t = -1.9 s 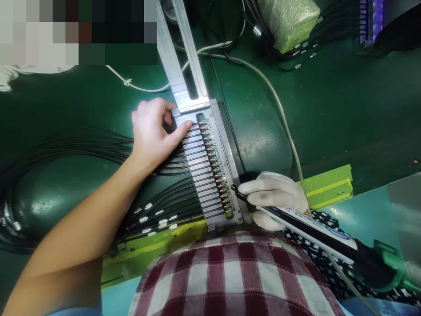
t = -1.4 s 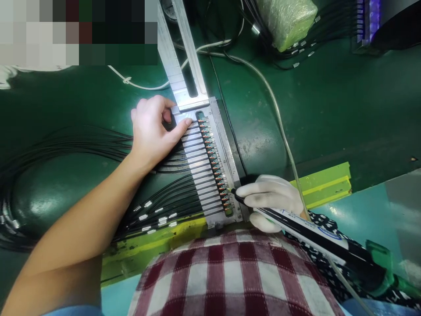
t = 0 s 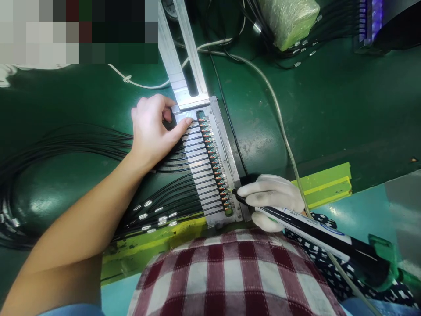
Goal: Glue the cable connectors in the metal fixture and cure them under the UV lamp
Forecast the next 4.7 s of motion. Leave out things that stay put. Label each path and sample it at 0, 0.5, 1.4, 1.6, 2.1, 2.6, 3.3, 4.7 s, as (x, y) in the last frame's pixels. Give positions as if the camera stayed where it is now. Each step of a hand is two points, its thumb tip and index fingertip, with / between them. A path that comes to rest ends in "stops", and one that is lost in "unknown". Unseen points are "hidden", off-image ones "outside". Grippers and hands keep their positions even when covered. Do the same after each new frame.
glue dispensing syringe: (316, 233) (315, 234) (315, 247) (317, 249) (319, 250) (316, 246) (320, 258) (319, 255)
right hand: (249, 207)/(250, 206) (249, 207)/(248, 204) (249, 218)/(249, 213) (252, 219)/(251, 216) (252, 216)/(251, 215) (249, 217)/(248, 211) (251, 229)/(250, 220) (253, 225)/(251, 219)

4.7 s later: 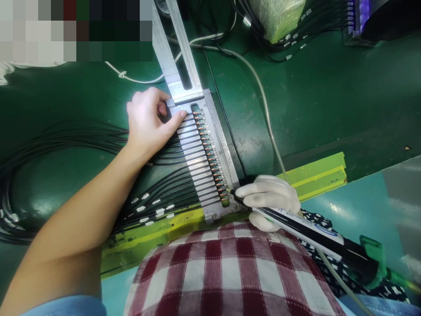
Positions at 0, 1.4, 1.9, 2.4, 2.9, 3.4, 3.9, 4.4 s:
glue dispensing syringe: (310, 233) (314, 242) (314, 244) (314, 243) (312, 241) (316, 248) stops
right hand: (248, 211)/(246, 204) (248, 217)/(246, 209) (254, 217)/(250, 215) (252, 218)/(249, 214) (250, 217)/(248, 210) (254, 222)/(251, 217) stops

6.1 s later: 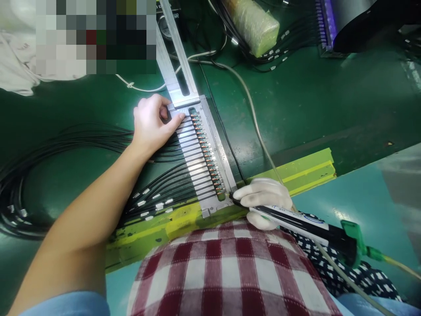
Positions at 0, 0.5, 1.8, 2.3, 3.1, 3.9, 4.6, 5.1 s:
glue dispensing syringe: (299, 224) (295, 217) (321, 98) (278, 93) outside outside outside outside
tape-wrapped syringe sleeve: (254, 25) (254, 25) (157, 141) (186, 160) (273, 78) (261, 24) stops
hinged metal fixture: (203, 156) (203, 156) (203, 156) (203, 156) (203, 156) (214, 147) (214, 154) (216, 152)
looped black cable bundle: (69, 147) (69, 147) (69, 147) (69, 147) (69, 147) (69, 147) (78, 194) (318, 119)
left hand: (183, 115)/(167, 108) (183, 116)/(172, 110) (61, 180)/(91, 141) (123, 197)/(141, 162) (183, 171)/(184, 155) (172, 146)/(165, 130) (175, 192)/(178, 182) (201, 251)/(202, 209)
right hand: (246, 211)/(242, 206) (250, 215)/(246, 210) outside/(354, 57) (284, 87)/(227, 82) (266, 37)/(260, 40) outside (231, 218)/(229, 205) (237, 194)/(231, 172)

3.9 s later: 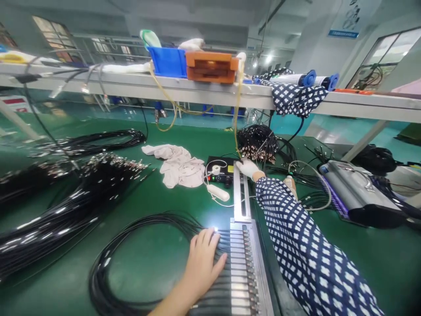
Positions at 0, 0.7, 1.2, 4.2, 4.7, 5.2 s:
hinged metal fixture: (247, 268) (246, 284) (247, 282) hidden hidden hidden
looped black cable bundle: (148, 259) (159, 272) (373, 284) stops
silver UV lamp: (362, 193) (362, 193) (362, 193) (394, 195) outside outside
left hand: (221, 252)/(221, 236) (221, 312)/(221, 299) outside (287, 236)/(281, 236) stops
right hand: (234, 162)/(238, 158) outside outside (410, 180)/(414, 180) outside outside

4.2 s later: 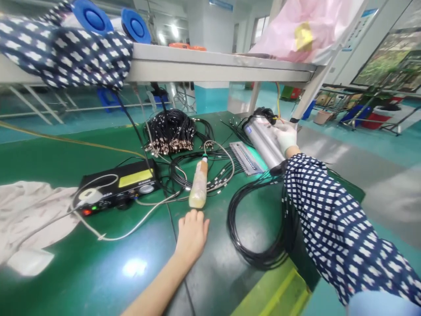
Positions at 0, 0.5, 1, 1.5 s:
silver UV lamp: (266, 143) (297, 169) (298, 171) (304, 174)
right hand: (272, 128)/(275, 127) (302, 154)/(302, 151) (305, 155)/(306, 151) (278, 157)/(281, 150)

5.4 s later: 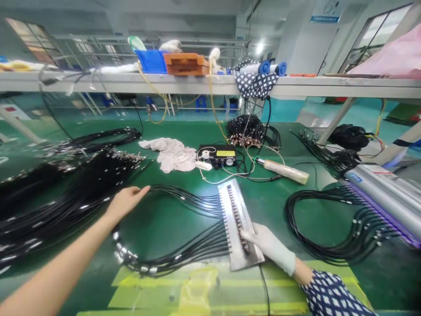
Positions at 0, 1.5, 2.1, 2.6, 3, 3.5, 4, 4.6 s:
hinged metal fixture: (239, 225) (228, 225) (226, 224) (228, 228) stops
looped black cable bundle: (164, 230) (159, 231) (164, 220) (162, 236) (164, 233) (168, 230) (157, 230) (159, 233)
left hand: (149, 185)/(142, 194) (172, 194)/(163, 196) (174, 194)/(165, 196) (183, 212)/(186, 192) (188, 209)/(182, 204) (193, 199)/(179, 203) (182, 225)/(181, 211) (195, 244)/(184, 255)
right hand: (239, 228)/(237, 229) (220, 131)/(221, 132) (223, 142)/(225, 142) (232, 181)/(229, 178) (236, 196)/(233, 190) stops

